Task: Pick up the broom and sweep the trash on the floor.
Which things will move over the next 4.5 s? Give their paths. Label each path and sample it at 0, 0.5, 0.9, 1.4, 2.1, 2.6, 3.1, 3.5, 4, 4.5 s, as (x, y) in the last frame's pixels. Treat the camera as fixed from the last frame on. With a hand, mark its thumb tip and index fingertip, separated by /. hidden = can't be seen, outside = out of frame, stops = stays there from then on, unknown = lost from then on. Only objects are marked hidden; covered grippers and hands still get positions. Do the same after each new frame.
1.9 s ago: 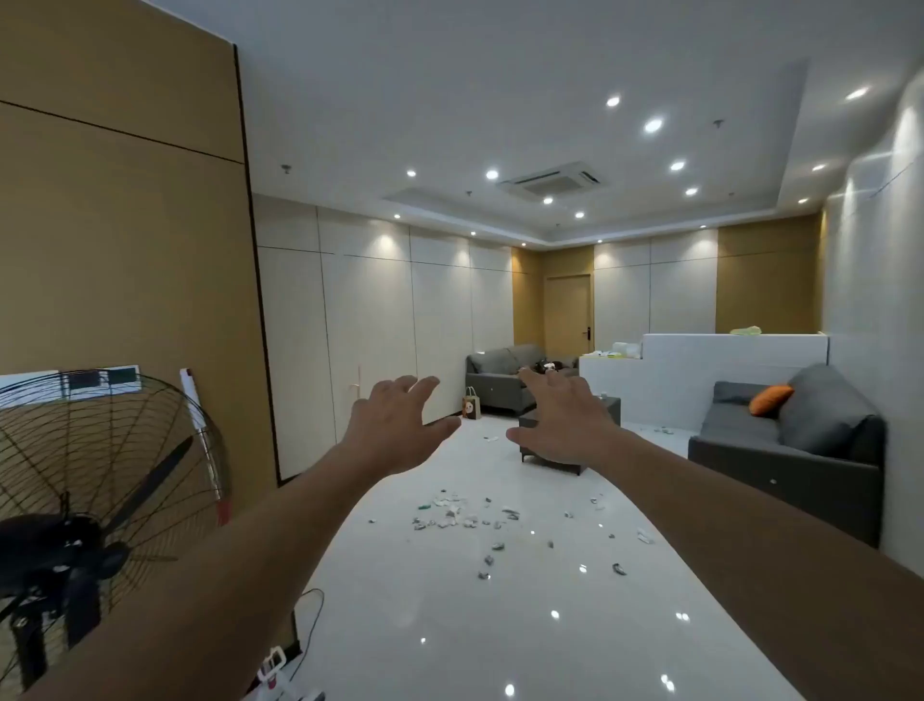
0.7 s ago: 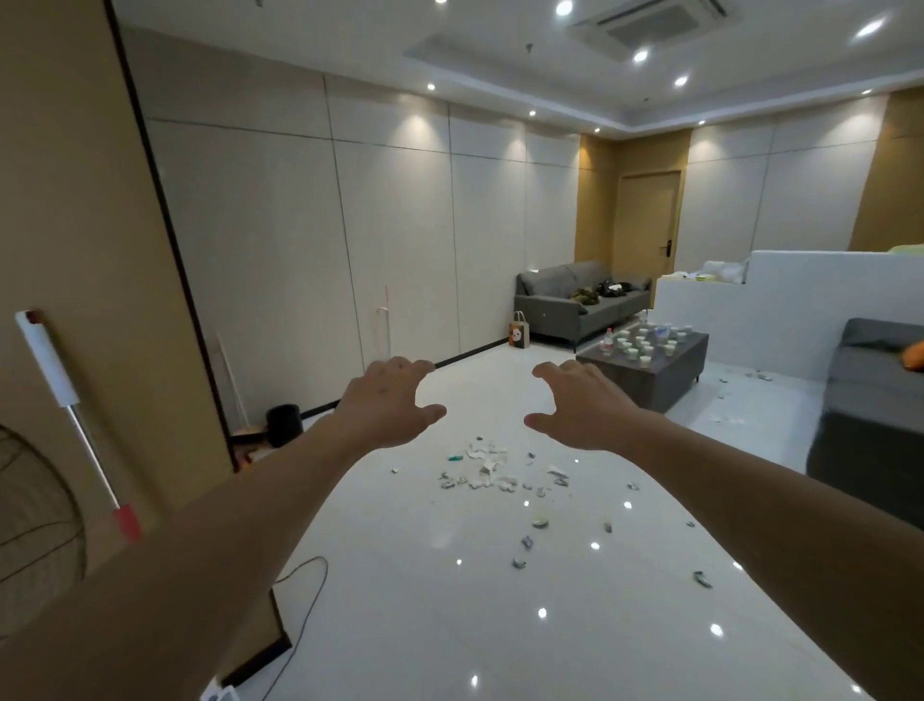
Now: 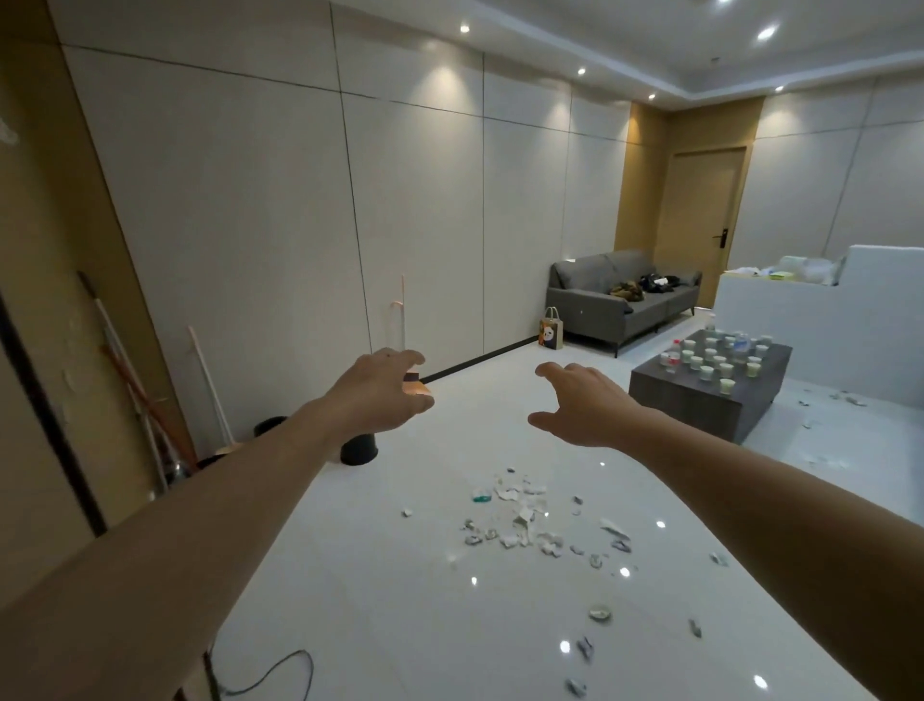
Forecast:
peach broom with grey shaft: (403, 321) (403, 321) (403, 321) (403, 321) (403, 321) (403, 321) (403, 321) (403, 320) (405, 325) (431, 322)
left hand: (430, 395)/(423, 354) (409, 332)/(404, 314) (398, 319)/(396, 308) (391, 299)/(388, 294) (397, 285)/(393, 281) (394, 288)/(391, 287) (400, 297)/(399, 294) (403, 306)/(399, 310) (401, 312)/(399, 312) (420, 301)/(427, 301)
right hand: (527, 416)/(538, 368) (454, 334)/(462, 315) (419, 324)/(426, 312) (412, 306)/(420, 298) (411, 291)/(416, 288) (406, 293)/(411, 295) (409, 302)/(408, 305) (402, 313)/(401, 312) (404, 317)/(405, 316) (426, 315)/(427, 314)

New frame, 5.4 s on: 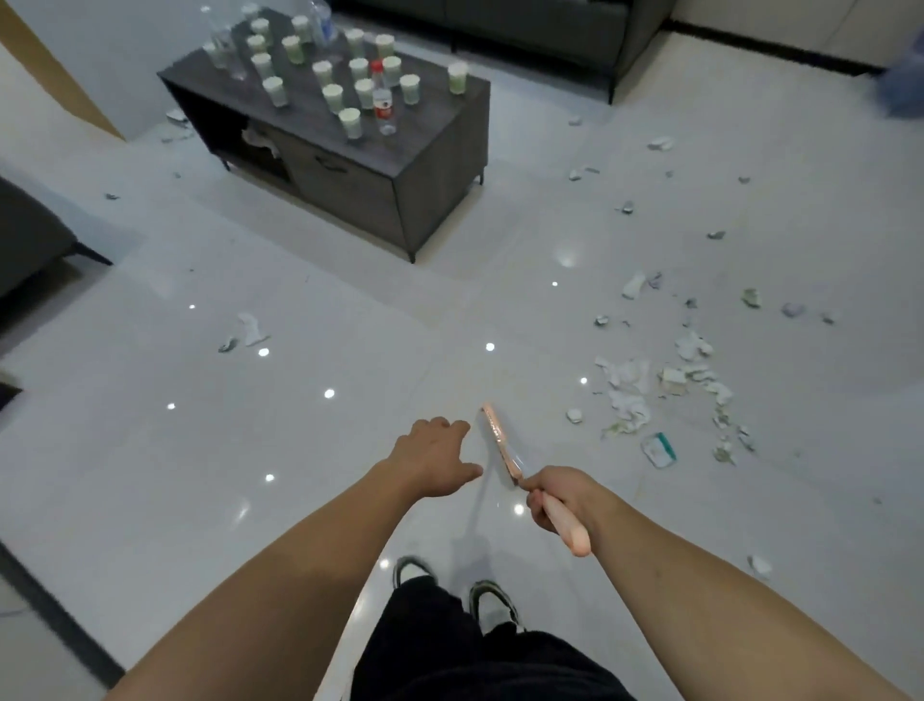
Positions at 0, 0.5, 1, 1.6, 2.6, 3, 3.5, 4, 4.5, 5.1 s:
peach broom with grey shaft: (528, 484) (466, 350) (289, 250) (156, 268) (181, 210) (244, 208) (282, 209) (120, 173) (75, 179) (170, 208)
long white tissue scrap: (251, 330) (251, 330) (251, 330) (251, 330) (251, 330) (251, 330) (416, 320) (411, 329) stops
left hand: (480, 465)/(463, 423) (420, 310)/(414, 291) (195, 232)/(182, 231) (81, 212)/(74, 218) (118, 164)/(129, 164) (168, 152)/(182, 152) (199, 149)/(216, 151) (66, 131)/(80, 134) outside/(9, 140) (102, 144)/(121, 147)
right hand: (523, 492)/(525, 491) (453, 335)/(457, 334) (260, 229)/(260, 225) (129, 229)/(134, 236) (140, 180)/(141, 179) (209, 180)/(208, 183) (246, 181)/(246, 177) (72, 138)/(75, 143) (32, 146)/(32, 151) (120, 176)/(122, 182)

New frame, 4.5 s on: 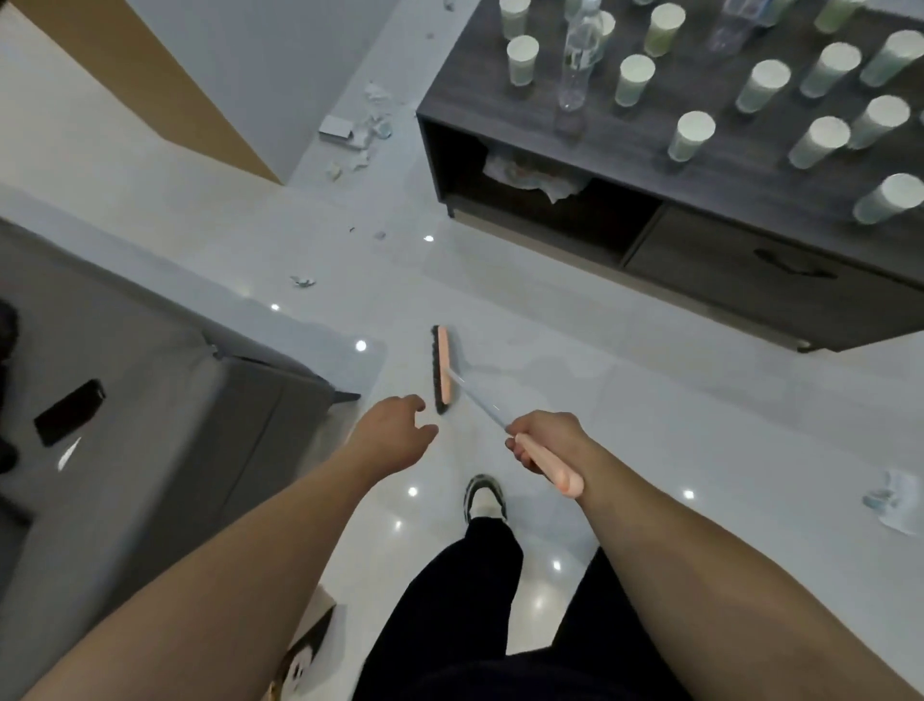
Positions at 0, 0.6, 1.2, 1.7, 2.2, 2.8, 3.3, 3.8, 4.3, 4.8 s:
peach broom with grey shaft: (500, 421) (813, 512) (851, 413) (438, 260) (258, 220) (292, 52) outside outside outside outside
small white cardboard box: (336, 127) (336, 127) (336, 127) (336, 127) (336, 127) (336, 127) outside outside outside outside
bunch of crumpled paper scraps: (367, 139) (367, 139) (367, 139) (367, 139) (367, 139) (367, 139) (366, 93) (380, 99) (380, 99) (440, 33)
left hand: (433, 422)/(419, 399) (704, 441)/(685, 410) (804, 386)/(775, 355) (373, 244)/(359, 238) (212, 235)/(209, 241) (222, 61)/(219, 75) (182, 7)/(186, 21) outside outside outside
right hand: (510, 434)/(510, 440) (817, 540)/(809, 545) (851, 439)/(839, 441) (453, 273)/(458, 267) (266, 213)/(278, 222) (304, 44)/(312, 49) outside outside outside outside

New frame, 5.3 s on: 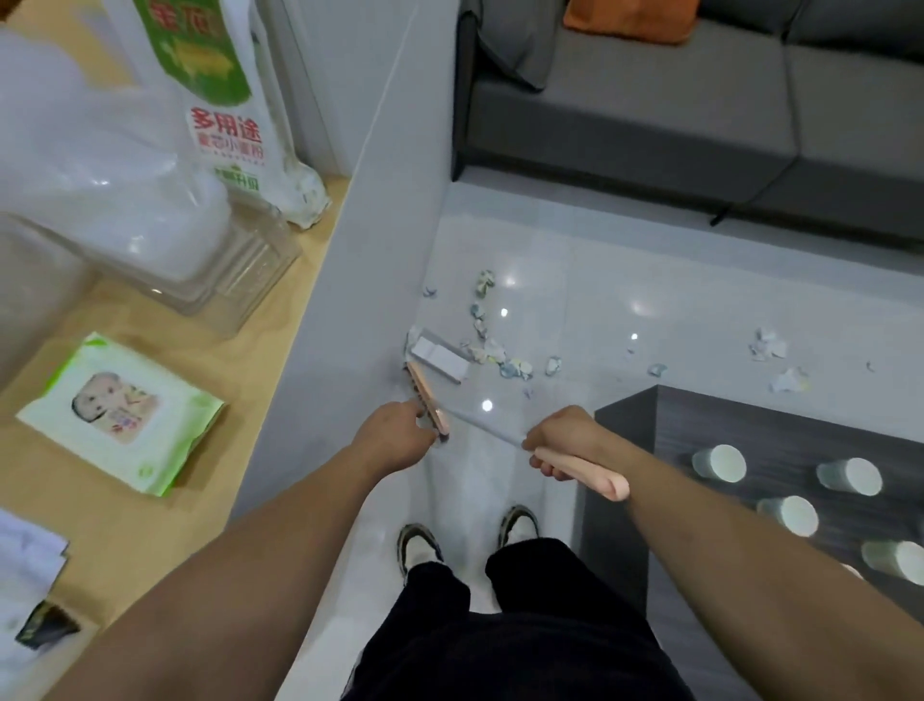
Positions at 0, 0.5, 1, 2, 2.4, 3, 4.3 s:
peach broom with grey shaft: (501, 435) (530, 341) (644, 323) (513, 224) (616, 232) (620, 168) (878, 170)
small white cardboard box: (440, 357) (496, 285) (616, 252) (632, 279) (632, 279) (632, 279) (819, 337)
bunch of crumpled paper scraps: (501, 358) (501, 358) (587, 331) (631, 211) (638, 206) (704, 181) (865, 232)
left hand: (432, 426)/(421, 409) (466, 341)/(450, 332) (562, 278)/(551, 269) (469, 203)/(471, 204) (522, 194)/(527, 197) (578, 146)/(581, 149) (906, 134)/(910, 154)
right hand: (527, 444)/(534, 451) (543, 349)/(545, 355) (662, 338)/(666, 342) (519, 233)/(519, 240) (616, 245)/(618, 247) (628, 175)/(624, 185) (856, 169)/(857, 170)

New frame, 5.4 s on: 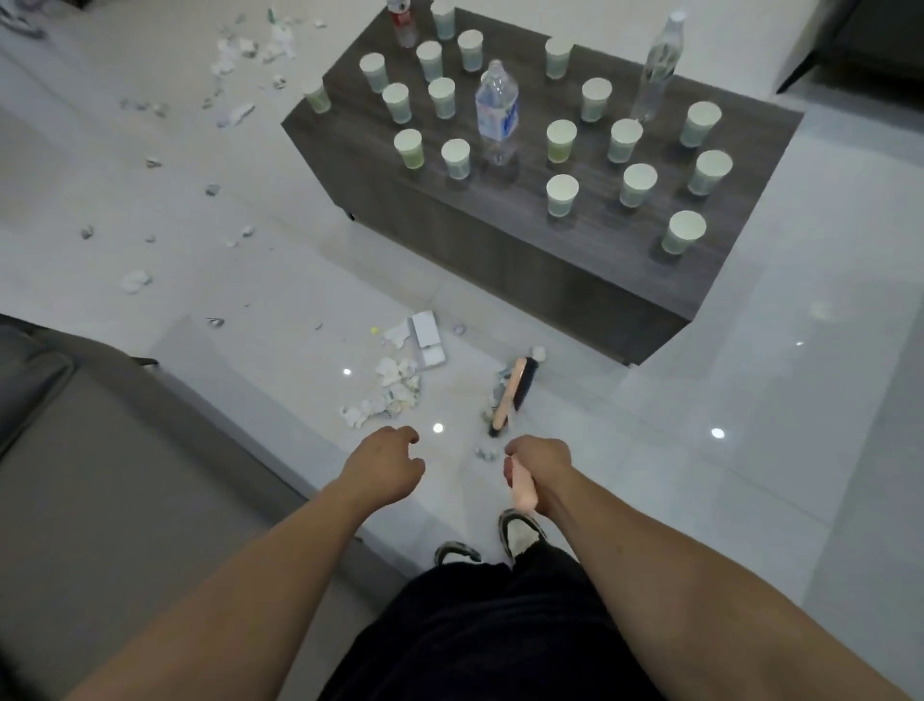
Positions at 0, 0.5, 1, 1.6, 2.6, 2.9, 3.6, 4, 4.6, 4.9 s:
peach broom with grey shaft: (515, 438) (496, 379) (343, 331) (394, 420) (170, 356) (155, 308) (187, 220) (203, 175) (77, 146) (112, 127)
small white cardboard box: (427, 338) (427, 338) (362, 313) (255, 307) (234, 310) (202, 242) (240, 208) (240, 208) (170, 174) (231, 201)
bunch of crumpled paper scraps: (393, 384) (393, 384) (346, 354) (296, 341) (215, 333) (159, 289) (202, 254) (202, 254) (182, 241) (199, 238)
left hand: (418, 454)/(414, 431) (375, 407)/(377, 386) (258, 363)/(266, 352) (297, 391)/(306, 375) (155, 427)/(169, 414) (143, 394)/(157, 383) (139, 279)/(153, 277) (127, 220)/(140, 218) (56, 213)/(71, 215) (42, 167)/(55, 168)
right hand: (509, 454)/(510, 456) (492, 394)/(494, 395) (343, 344)/(346, 340) (363, 427)/(361, 428) (170, 369)/(174, 370) (161, 322)/(157, 324) (189, 234)/(186, 234) (194, 192)/(195, 197) (83, 155)/(79, 152) (107, 135)/(116, 141)

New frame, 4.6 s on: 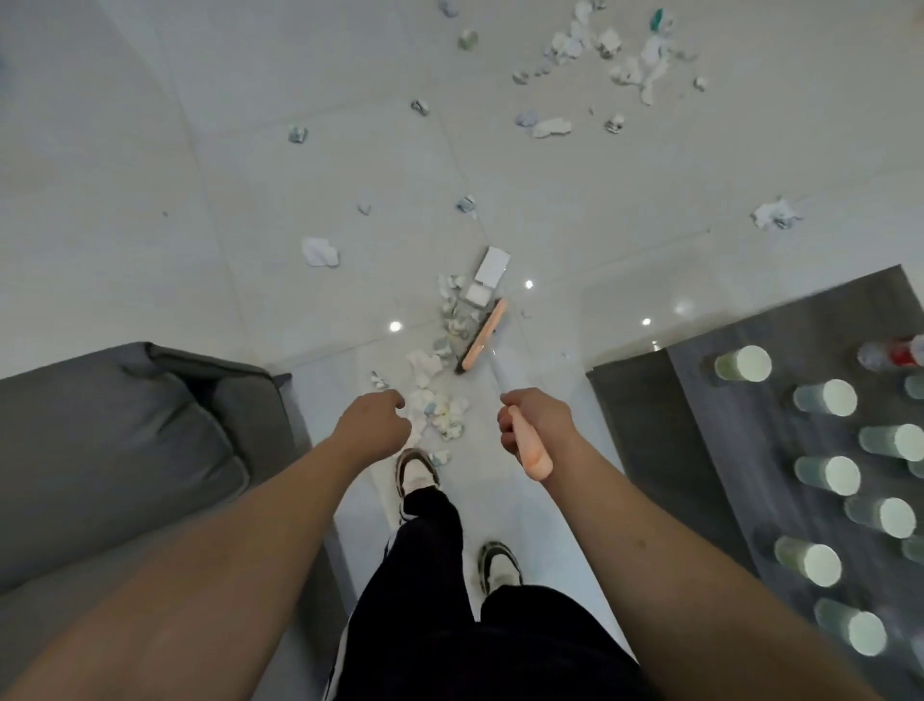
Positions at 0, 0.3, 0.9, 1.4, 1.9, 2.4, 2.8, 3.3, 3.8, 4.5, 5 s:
peach broom with grey shaft: (504, 386) (553, 359) (596, 309) (551, 501) (508, 630) (571, 342) (552, 278) (401, 370) (388, 239) (358, 60) outside
small white cardboard box: (488, 275) (483, 254) (483, 254) (483, 254) (483, 254) (483, 254) (574, 122) (520, 140) stops
bunch of crumpled paper scraps: (445, 369) (451, 343) (451, 343) (477, 373) (499, 454) (528, 298) (545, 183) (482, 234) stops
flat white tissue piece: (321, 252) (321, 252) (321, 252) (321, 252) (321, 252) (321, 252) (321, 252) (321, 252) (321, 252) outside outside
left hand: (397, 418)/(400, 396) (425, 347)/(428, 326) (494, 378)/(480, 361) (480, 558)/(454, 533) outside/(463, 691) (500, 418)/(480, 397) (464, 395)/(447, 377) (336, 415)/(328, 401) (300, 321)/(297, 307) (252, 139)/(250, 140) (132, 67)/(139, 73)
right hand: (503, 405)/(507, 408) (545, 377)/(542, 378) (594, 333)/(592, 334) (562, 529)/(559, 523) (535, 628)/(528, 620) (591, 347)/(588, 344) (568, 303)/(568, 296) (423, 382)/(428, 380) (409, 274)/(403, 262) (359, 84)/(357, 88) outside/(171, 5)

